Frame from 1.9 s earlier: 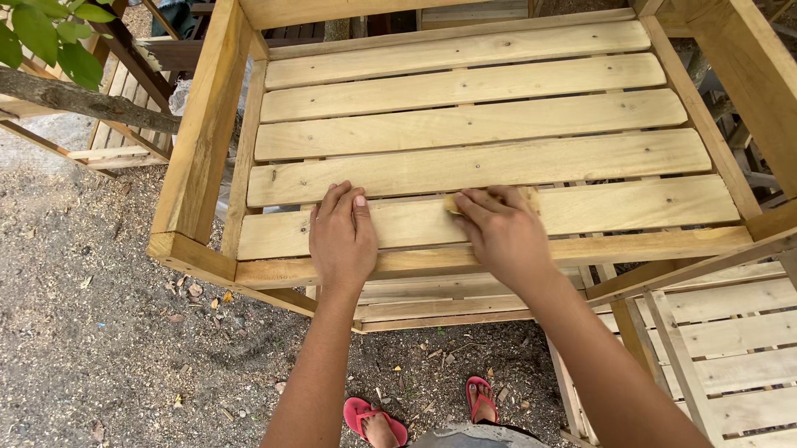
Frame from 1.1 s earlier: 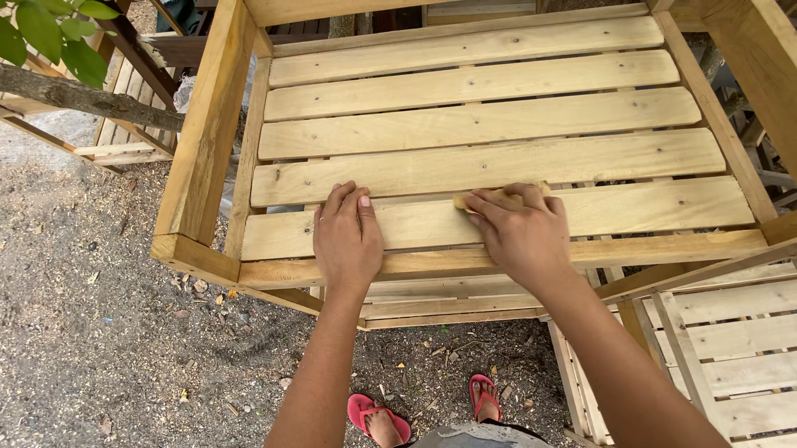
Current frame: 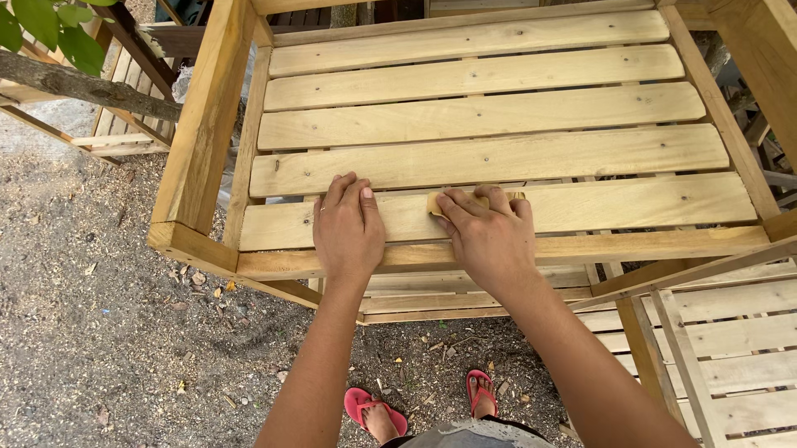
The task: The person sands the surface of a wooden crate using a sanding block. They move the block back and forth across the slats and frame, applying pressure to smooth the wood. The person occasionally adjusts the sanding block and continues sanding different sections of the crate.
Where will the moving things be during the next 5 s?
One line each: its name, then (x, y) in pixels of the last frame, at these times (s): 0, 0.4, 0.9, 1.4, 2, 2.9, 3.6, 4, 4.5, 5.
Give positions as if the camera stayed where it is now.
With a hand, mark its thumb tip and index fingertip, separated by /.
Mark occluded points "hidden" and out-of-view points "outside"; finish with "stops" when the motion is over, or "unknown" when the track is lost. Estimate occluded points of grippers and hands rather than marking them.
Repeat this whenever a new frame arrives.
folded tan and black sandpaper: (476, 202) (471, 198) (412, 208) (416, 201) (461, 192) (436, 200) (433, 196) (407, 208) (334, 196) (335, 195)
left hand: (364, 191)/(367, 185) (365, 191)/(366, 185) (312, 202)/(313, 187) (306, 201)/(305, 188) (305, 198)/(306, 188) (303, 202)/(305, 187) (302, 198)/(302, 186) (299, 197)/(301, 185) (275, 198)/(273, 170) (270, 190)/(276, 163)
right hand: (442, 221)/(441, 198) (436, 217)/(438, 198) (379, 238)/(378, 218) (396, 206)/(402, 196) (416, 206)/(419, 198) (403, 222)/(398, 204) (394, 211)/(395, 193) (365, 226)/(366, 203) (314, 239)/(307, 216) (320, 232)/(314, 208)

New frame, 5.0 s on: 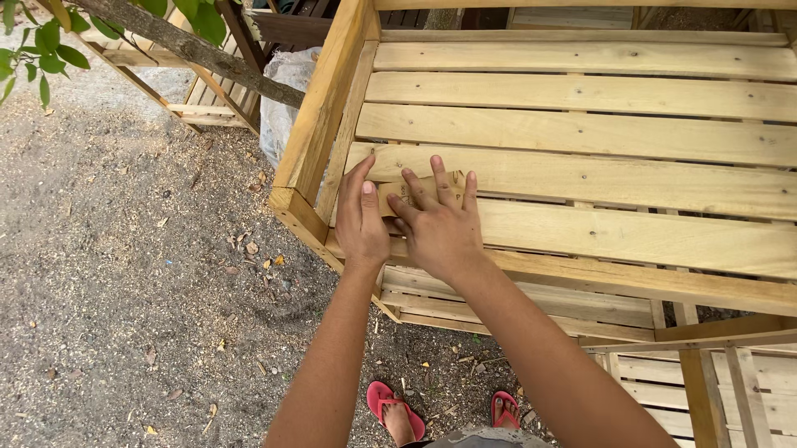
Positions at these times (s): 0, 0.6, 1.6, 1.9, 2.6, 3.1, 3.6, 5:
folded tan and black sandpaper: (420, 195) (429, 198) (426, 200) (407, 192) (422, 256) (402, 140) (400, 166) (538, 220)
left hand: (367, 181)/(373, 156) (373, 179)/(377, 155) (372, 183)/(382, 161) (372, 181)/(382, 158) (366, 257)/(365, 223) (387, 161)/(394, 136) (410, 186)/(412, 167) (552, 236)/(543, 215)
right hand: (401, 229)/(396, 204) (400, 227)/(395, 204) (403, 231)/(394, 207) (390, 231)/(385, 205) (421, 281)/(410, 257) (569, 217)/(556, 205) (559, 202)/(559, 181) outside/(791, 218)

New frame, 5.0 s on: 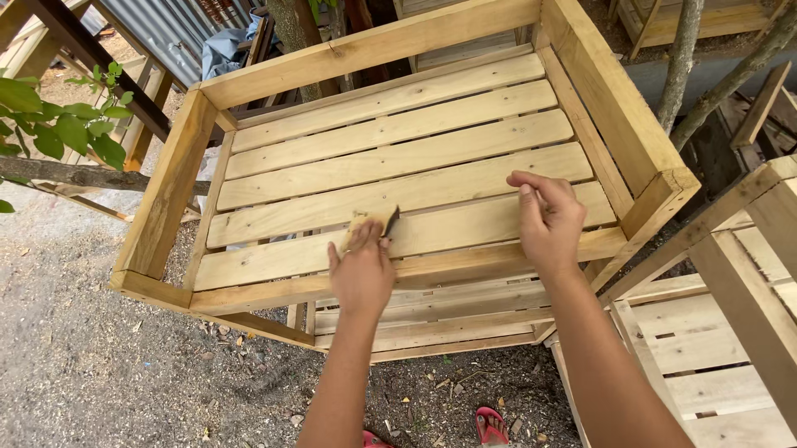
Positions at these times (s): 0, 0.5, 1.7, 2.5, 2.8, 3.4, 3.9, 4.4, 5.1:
folded tan and black sandpaper: (370, 229) (485, 212) (428, 202) (450, 211) (465, 212) (437, 219) (452, 219) (476, 216) (446, 215)
left hand: (381, 239)/(378, 224) (498, 239)/(499, 212) (410, 218)/(412, 221) (412, 233)/(433, 221) (429, 232)/(446, 220) (409, 234)/(425, 220) (423, 232)/(440, 220) (438, 234)/(455, 223) (415, 231)/(429, 219)
right hand: (528, 186)/(518, 176) (531, 187)/(527, 171) (474, 188)/(466, 171) (484, 185)/(477, 173) (489, 181)/(480, 169) (502, 174)/(491, 159) stops

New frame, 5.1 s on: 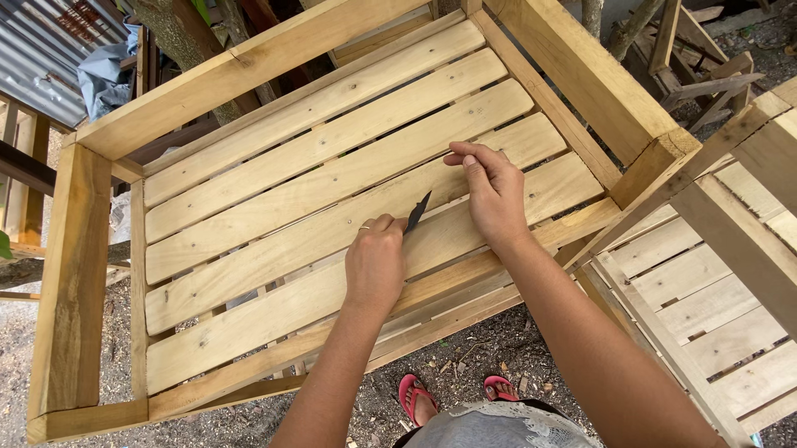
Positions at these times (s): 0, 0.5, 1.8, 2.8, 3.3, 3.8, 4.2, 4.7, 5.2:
folded tan and black sandpaper: (416, 214) (416, 215) (423, 216) (354, 212) (399, 189) (448, 150) (541, 172) (495, 248) (413, 225)
left hand: (388, 240)/(399, 223) (386, 241)/(399, 224) (390, 247)/(401, 229) (368, 231)/(363, 224) (288, 219)/(290, 210) (279, 207)/(284, 197) (377, 232)/(378, 212) (443, 250)/(443, 221) (349, 212)/(334, 185)
right hand: (468, 156)/(451, 144) (466, 156)/(451, 145) (460, 158)/(446, 146) (380, 206)/(372, 170) (377, 221)/(373, 188) (420, 182)/(420, 154) (483, 200)/(482, 164) (465, 277)/(466, 241) (413, 256)/(401, 229)

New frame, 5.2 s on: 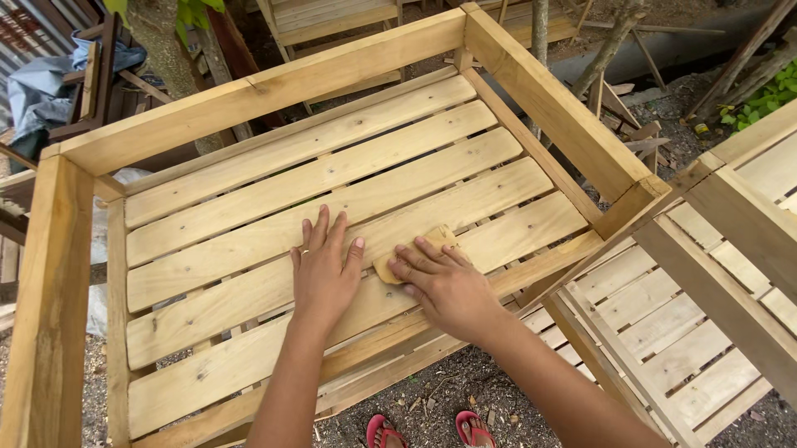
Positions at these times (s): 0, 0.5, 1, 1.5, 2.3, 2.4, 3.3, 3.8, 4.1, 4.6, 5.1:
folded tan and black sandpaper: (417, 255) (347, 206) (334, 212) (391, 152) (409, 98) (349, 117) outside (81, 332) (103, 333) (106, 356) (99, 296)
left hand: (359, 241)/(342, 216) (263, 222)/(228, 199) (286, 199)/(256, 176) (291, 170)/(273, 154) (246, 174)/(243, 156) (245, 173)/(243, 156) outside (98, 339)/(29, 323) (81, 330)/(33, 318) (68, 354)/(48, 341) (67, 292)/(70, 282)
right hand: (418, 284)/(404, 259) (341, 242)/(333, 222) (331, 242)/(321, 218) (392, 163)/(384, 145) (377, 104)/(379, 89) (326, 135)/(326, 116) (9, 167)/outside (99, 229)/(90, 235) (175, 249)/(164, 250) (178, 270)/(172, 267) (171, 275)/(162, 273)

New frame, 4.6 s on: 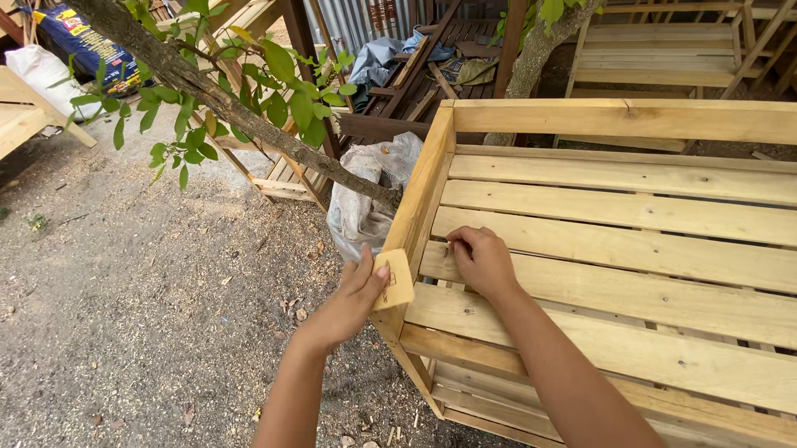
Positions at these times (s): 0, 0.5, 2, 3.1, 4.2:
folded tan and black sandpaper: (391, 279) (408, 234) (390, 283) (445, 107) (448, 112)
left hand: (382, 264)/(364, 245) (403, 222)/(393, 213) (391, 261)/(389, 243) (463, 103)/(431, 98) (449, 119)/(440, 115)
right hand: (458, 245)/(453, 240) (457, 247)/(451, 242) (454, 257)/(448, 252) (496, 143)/(500, 103) (499, 145)/(500, 111)

